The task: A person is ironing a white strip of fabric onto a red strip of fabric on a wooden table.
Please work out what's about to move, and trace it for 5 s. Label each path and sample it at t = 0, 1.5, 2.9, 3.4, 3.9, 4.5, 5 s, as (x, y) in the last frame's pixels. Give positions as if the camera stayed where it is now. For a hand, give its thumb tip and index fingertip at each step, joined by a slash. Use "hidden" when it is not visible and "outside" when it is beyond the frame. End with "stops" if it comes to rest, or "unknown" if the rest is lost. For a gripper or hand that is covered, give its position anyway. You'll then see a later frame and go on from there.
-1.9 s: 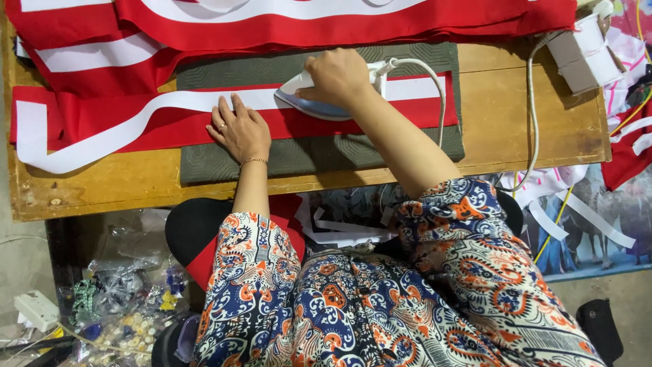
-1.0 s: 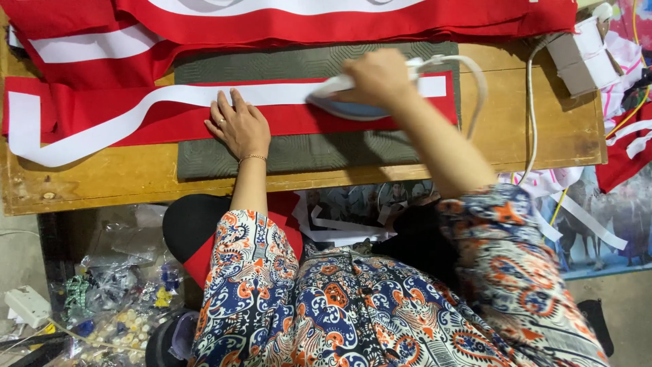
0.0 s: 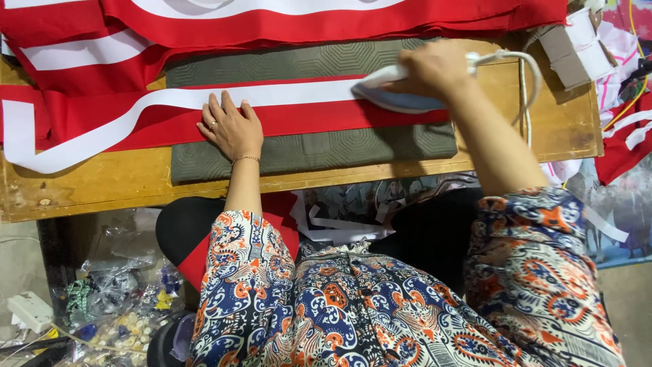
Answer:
white and blue iron: (410, 87) (332, 101) (346, 102) (384, 96) (257, 89) (300, 102) (438, 94)
left hand: (243, 102)/(226, 93) (235, 110)/(218, 103) (210, 124)/(215, 119) (215, 128)/(216, 128) (204, 124)/(212, 117) (204, 119)/(209, 112) (220, 115)/(218, 110)
right hand: (380, 90)/(412, 73) (305, 103)/(327, 79) (315, 102)/(343, 83) (360, 91)/(392, 73) (230, 89)/(251, 62) (273, 101)/(299, 80) (417, 88)/(449, 68)

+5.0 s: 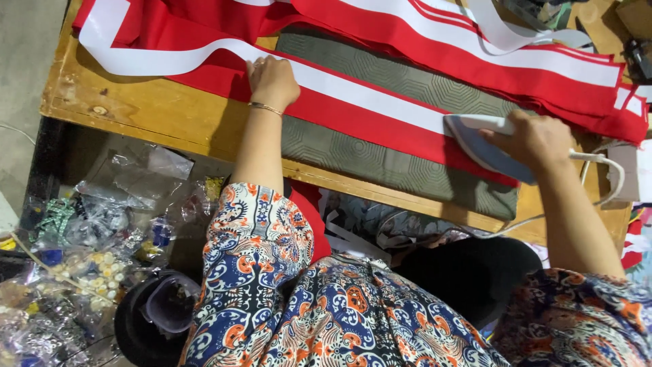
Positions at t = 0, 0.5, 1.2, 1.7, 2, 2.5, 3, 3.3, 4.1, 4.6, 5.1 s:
white and blue iron: (494, 146) (347, 76) (356, 73) (365, 94) (392, 109) (519, 146) (359, 87) (336, 73) (471, 140) (335, 79) (459, 129)
left hand: (287, 82)/(284, 76) (284, 82)/(284, 83) (284, 84)/(283, 84) (287, 83)/(286, 82) (299, 82)/(291, 82) (292, 84)/(283, 88) (271, 84)/(276, 87) (273, 81)/(276, 83) (289, 90)/(291, 92) (281, 89)/(286, 86) (294, 84)/(286, 86)
right hand: (480, 133)/(512, 127) (324, 65)/(352, 54) (333, 68)/(361, 54) (338, 79)/(368, 72) (368, 97)/(396, 87) (501, 138)/(534, 131) (334, 75)/(365, 66) (309, 56)/(337, 49) (452, 128)/(491, 124) (314, 63)/(343, 53) (436, 116)/(469, 112)

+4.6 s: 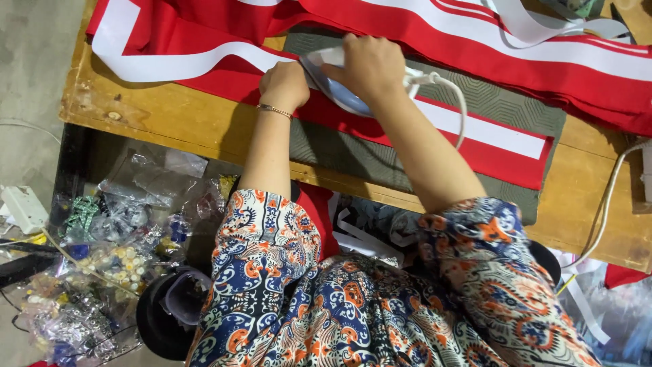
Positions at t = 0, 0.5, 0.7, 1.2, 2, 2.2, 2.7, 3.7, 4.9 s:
white and blue iron: (346, 82) (477, 132) (547, 159) (399, 109) (532, 148) (534, 155) (380, 101) (402, 113) (376, 99)
left hand: (293, 92)/(298, 88) (306, 86)/(298, 88) (303, 89)/(296, 90) (294, 91)/(296, 92) (295, 90)/(296, 91) (298, 92)/(296, 90) (299, 92)/(300, 91) stops
right hand: (325, 66)/(355, 54) (453, 119)/(489, 114) (524, 143)/(566, 142) (377, 99)/(410, 89) (509, 137)/(549, 132) (518, 144)/(559, 136) (355, 89)/(388, 76) (381, 100)/(412, 93) (351, 86)/(382, 73)

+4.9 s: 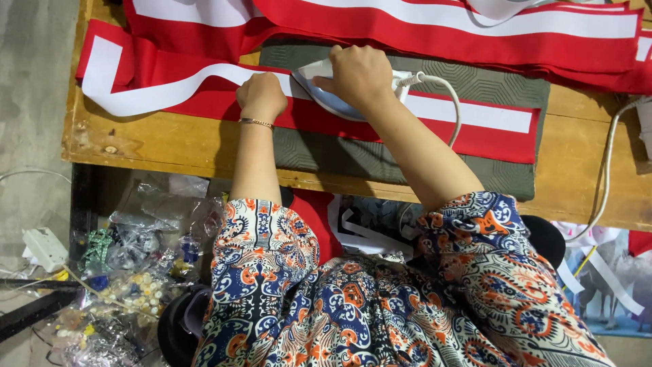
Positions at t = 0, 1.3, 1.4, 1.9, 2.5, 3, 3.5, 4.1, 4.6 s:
white and blue iron: (341, 90) (333, 93) (331, 90) (486, 124) (428, 121) (340, 100) (514, 130) (408, 117) (364, 109)
left hand: (273, 99)/(274, 96) (271, 102)/(272, 100) (272, 102)/(272, 98) (269, 103)/(271, 102) (267, 107)/(270, 105) (270, 104)/(271, 101) (268, 106)/(271, 109) (268, 109)/(272, 112) (270, 106)/(270, 104)
right hand: (315, 81)/(343, 65) (308, 83)/(336, 66) (304, 80)/(333, 65) (457, 110)/(496, 106) (401, 117)/(438, 105) (316, 90)/(344, 73) (489, 125)/(530, 112) (378, 110)/(410, 97) (337, 99)/(363, 83)

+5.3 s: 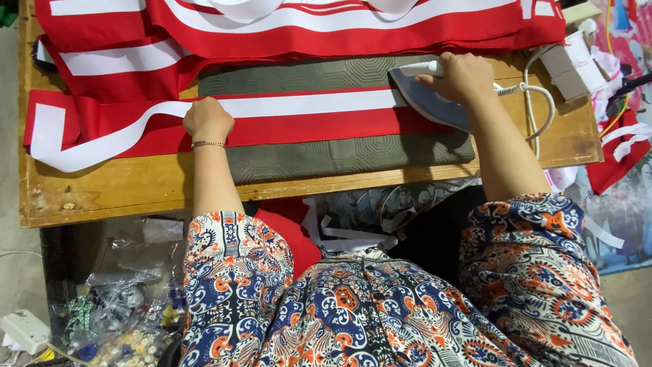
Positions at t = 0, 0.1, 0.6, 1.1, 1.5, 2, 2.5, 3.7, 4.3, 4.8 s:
white and blue iron: (436, 95) (441, 96) (536, 63) (520, 63) (509, 61) stops
red fabric strip: (250, 131) (250, 131) (250, 131) (250, 131) (250, 131) (250, 131) (257, 142) (269, 137) (297, 138) (309, 141)
white fabric strip: (241, 107) (241, 107) (241, 107) (241, 107) (241, 107) (241, 107) (252, 121) (265, 115) (293, 118) (306, 119)
left hand: (218, 122)/(218, 121) (218, 118)/(217, 118) (235, 114)/(228, 110) (235, 116)/(228, 105) (242, 115)/(233, 99) (243, 113)/(234, 98) (244, 110)/(237, 97) (245, 115)/(241, 109) (263, 113)/(258, 109) (277, 116)/(270, 108)
right hand: (418, 78)/(449, 72) (428, 78)/(457, 76) (521, 84)/(546, 69) (501, 84)/(522, 72) (427, 102)/(417, 76) (391, 97)/(386, 89) (397, 104)/(389, 104) (434, 110)/(430, 107) (452, 120)/(443, 110) (529, 128)/(537, 117)

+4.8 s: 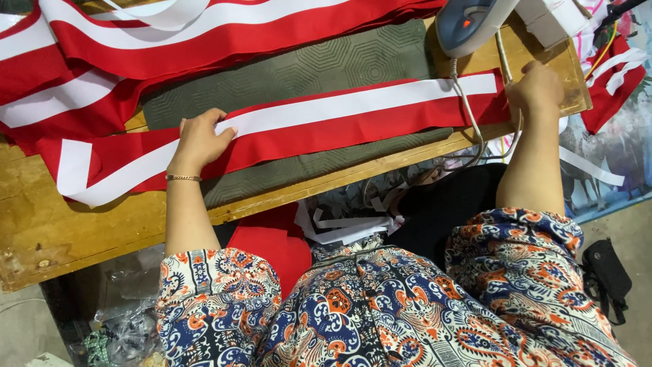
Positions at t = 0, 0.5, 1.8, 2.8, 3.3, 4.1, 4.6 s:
red fabric strip: (280, 142) (285, 145) (387, 133) (360, 122) (339, 116) (342, 109) (354, 114)
white fabric strip: (275, 116) (280, 119) (379, 105) (339, 98) (318, 93) stops
left hand: (234, 128)/(227, 119) (234, 129)/(228, 122) (245, 131)/(235, 127) (112, 124)/(114, 113) (182, 150)/(164, 133) (110, 134)/(104, 137) (138, 137)/(114, 133)
right hand: (512, 87)/(520, 72) (502, 92)/(509, 81) unknown

